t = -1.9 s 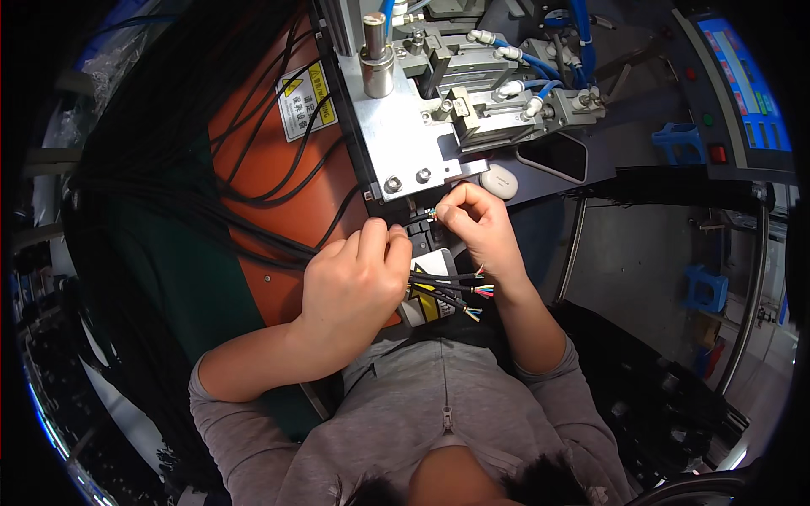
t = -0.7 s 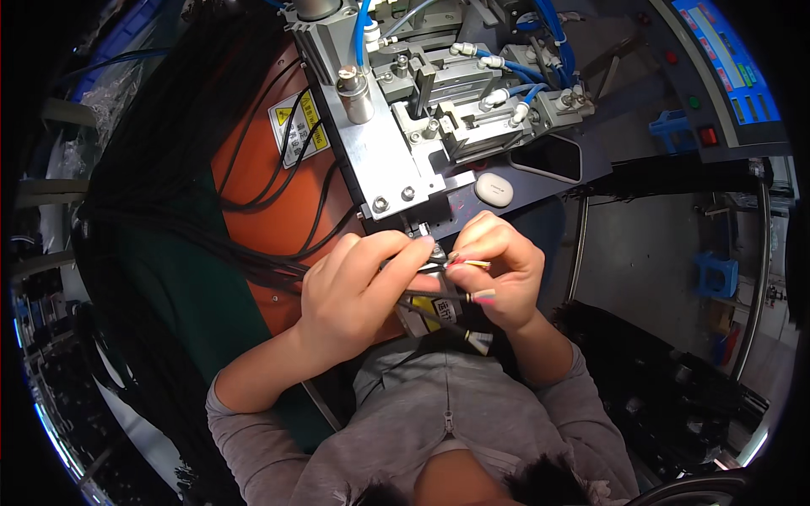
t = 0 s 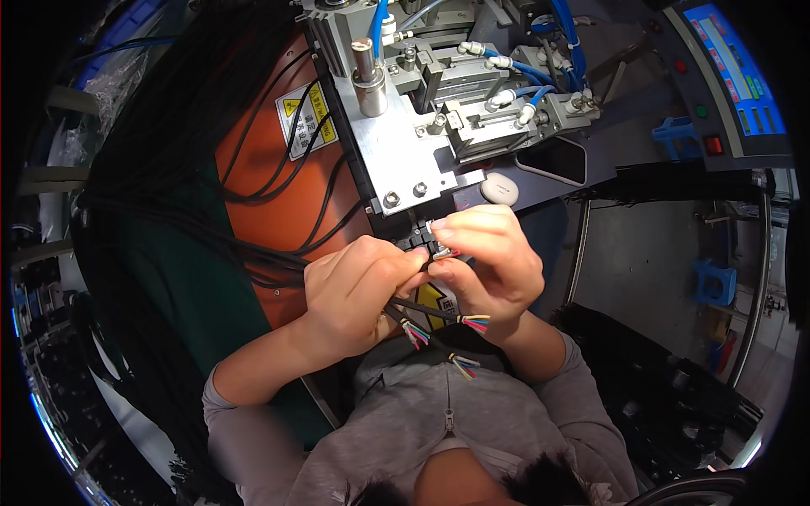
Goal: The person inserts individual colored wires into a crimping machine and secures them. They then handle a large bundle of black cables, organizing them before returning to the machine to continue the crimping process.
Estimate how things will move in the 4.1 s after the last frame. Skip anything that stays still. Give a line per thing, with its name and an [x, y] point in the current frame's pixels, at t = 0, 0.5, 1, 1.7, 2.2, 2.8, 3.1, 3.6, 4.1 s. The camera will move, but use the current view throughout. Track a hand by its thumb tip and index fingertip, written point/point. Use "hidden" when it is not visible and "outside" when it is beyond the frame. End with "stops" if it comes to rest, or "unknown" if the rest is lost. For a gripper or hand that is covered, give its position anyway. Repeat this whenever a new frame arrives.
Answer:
handful of black cables with colored wire ends: [390, 293] [393, 289] [396, 276] [395, 279] [395, 280] [389, 267] [391, 272] [392, 284] [395, 286]
left hand: [425, 272]/[417, 254] [422, 265]/[417, 254] [412, 259]/[421, 244] [413, 258]/[433, 231] [403, 253]/[428, 233] [404, 251]/[416, 231] [385, 259]/[389, 244] [430, 277]/[431, 251] [426, 261]/[420, 252]
right hand: [426, 254]/[443, 235] [425, 257]/[439, 238] [440, 253]/[454, 246] [445, 225]/[450, 223] [446, 230]/[452, 232] [437, 217]/[442, 218] [448, 249]/[452, 221] [446, 259]/[449, 236] [442, 246]/[450, 232]

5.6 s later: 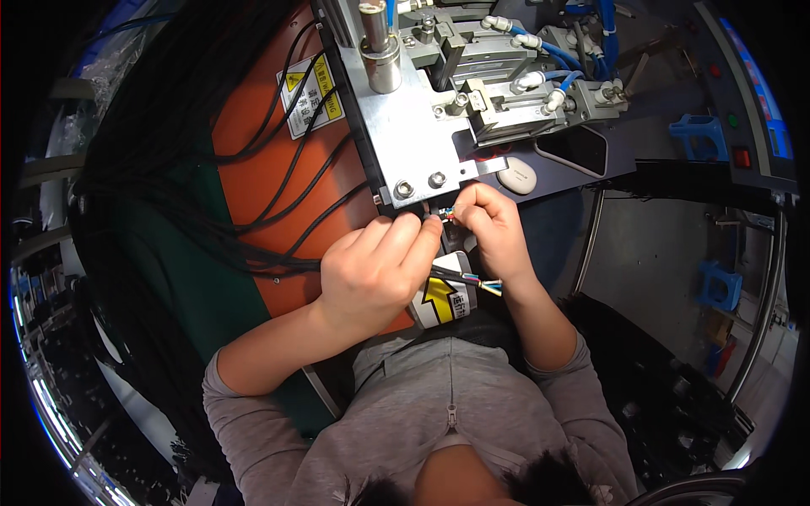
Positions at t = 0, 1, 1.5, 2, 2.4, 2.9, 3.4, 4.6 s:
handful of black cables with colored wire ends: [392, 259] [401, 285] [396, 284] [394, 285] [392, 284] [386, 279] [396, 271] [393, 258]
left hand: [418, 242]/[432, 218] [439, 264]/[444, 244] [428, 252]/[429, 236] [429, 253]/[429, 234] [434, 253]/[424, 245] [427, 255]/[418, 244] [422, 253]/[439, 222] [422, 245]/[439, 218]
right hand: [454, 213]/[457, 219] [459, 267]/[470, 239] [456, 247]/[449, 229] [448, 242]/[453, 225] [446, 244]/[450, 227] [444, 249]/[439, 244] [467, 228]/[476, 224] [457, 211]/[462, 203]

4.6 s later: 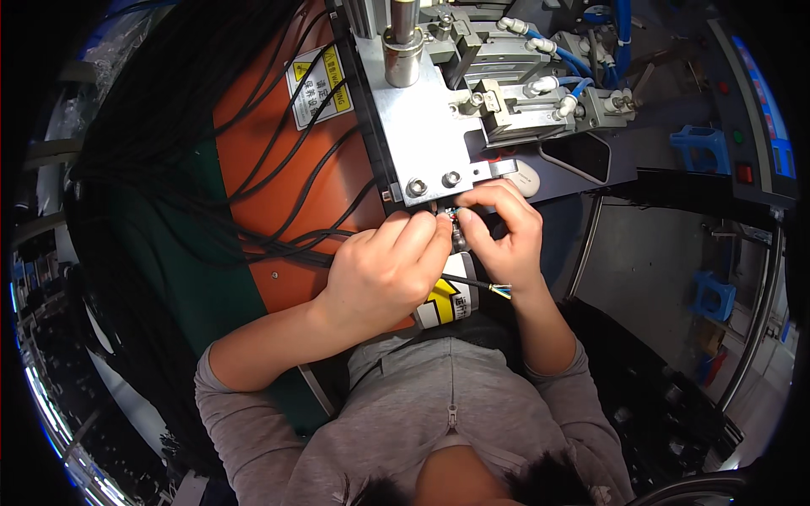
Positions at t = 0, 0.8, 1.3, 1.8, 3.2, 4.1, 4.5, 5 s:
handful of black cables with colored wire ends: [395, 256] [398, 262] [391, 272] [372, 273] [391, 262] [384, 250] [382, 254] [370, 263]
left hand: [425, 243]/[444, 217] [425, 250]/[438, 228] [397, 254]/[405, 236] [397, 246]/[384, 230] [425, 262]/[456, 235] [422, 243]/[443, 215] [400, 250]/[418, 224] [413, 264]/[418, 232]
right hand: [462, 210]/[467, 203] [452, 233]/[452, 212] [468, 223]/[463, 204] [462, 312]/[471, 299] [474, 230]/[476, 223] [457, 206]/[456, 207] [458, 210]/[466, 206] [428, 273]/[435, 254]

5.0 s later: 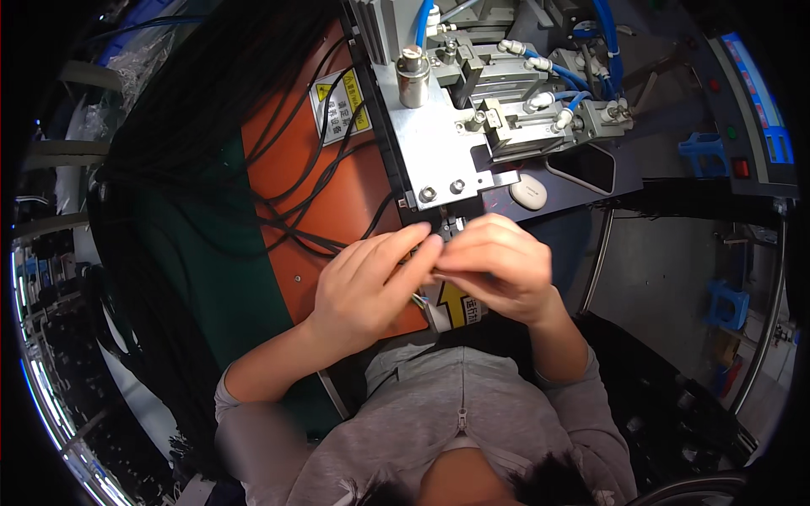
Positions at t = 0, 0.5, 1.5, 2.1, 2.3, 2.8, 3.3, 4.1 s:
handful of black cables with colored wire ends: [386, 268] [404, 258] [403, 256] [402, 257] [401, 256] [406, 258] [402, 255] [379, 247]
left hand: [426, 270]/[430, 240] [452, 266]/[451, 244] [443, 250]/[448, 243] [439, 259]/[457, 240] [438, 261]/[455, 238] [437, 257]/[461, 229] [436, 254]/[453, 229] [403, 242]/[412, 224]
right hand: [440, 278]/[446, 259] [463, 257]/[477, 236] [454, 246]/[474, 238] [474, 251]/[493, 244] [479, 245]/[490, 238] [475, 224]/[478, 224] [471, 222]/[470, 227] [428, 275]/[424, 260]

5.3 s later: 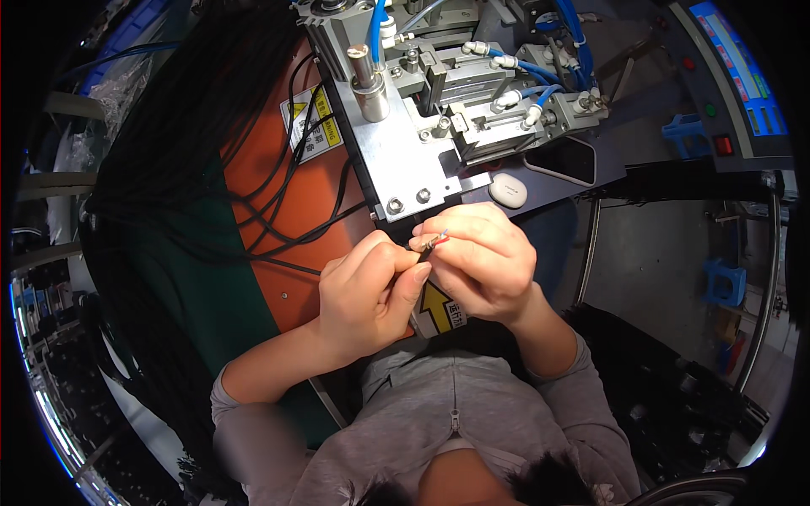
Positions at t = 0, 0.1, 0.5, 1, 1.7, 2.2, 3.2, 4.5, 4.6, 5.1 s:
handful of black cables with colored wire ends: [373, 272] [374, 269] [380, 274] [387, 266] [391, 264] [382, 245] [277, 202] stops
black cable bundle with metal connectors: [209, 91] [209, 91] [209, 91] [209, 91] [209, 91] [209, 91] [230, 41] [106, 101] [73, 156] hidden
left hand: [423, 264]/[410, 264] [420, 257]/[406, 256] [423, 264]/[414, 261] [413, 267]/[431, 238] [415, 257]/[437, 233] [409, 255]/[422, 234] [292, 68]/[278, 44] [138, 62]/[170, 60] [116, 110]/[148, 81] [78, 185]/[120, 129]
right hand: [424, 256]/[427, 244] [432, 250]/[436, 235] [441, 249]/[451, 232] [461, 242]/[460, 235] [450, 227]/[455, 228] [446, 214]/[451, 217] unknown

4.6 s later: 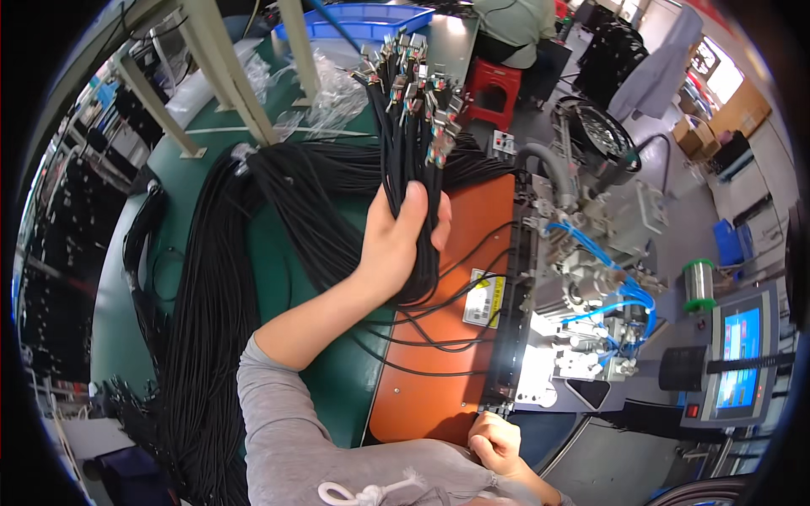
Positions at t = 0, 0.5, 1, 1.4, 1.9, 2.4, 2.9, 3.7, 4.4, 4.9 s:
black cable bundle with metal connectors: [413, 218] [385, 245] [380, 246] [426, 142] [434, 171] [445, 209] [400, 188] [417, 215] [434, 242] [549, 349]
taped black cable bundle: [651, 422] [651, 422] [651, 422] [651, 422] [651, 422] [651, 422] [675, 420] [678, 437] [672, 432] [687, 493]
left hand: [413, 181]/[436, 180] [389, 237]/[422, 217] [381, 244]/[409, 211] [432, 48]/[428, 47] [498, 126]/[484, 103] [433, 95]/[397, 43] [266, 181]/[221, 149] [354, 177]/[375, 151] [362, 240]/[347, 211] [519, 342]/[539, 338]
right hand: [467, 436]/[472, 442] [481, 432]/[481, 444] [468, 433]/[470, 444] [480, 425]/[483, 431] outside [654, 477]/[656, 475] [719, 407]/[713, 418] [715, 405]/[711, 415] [710, 422]/[705, 425] unknown

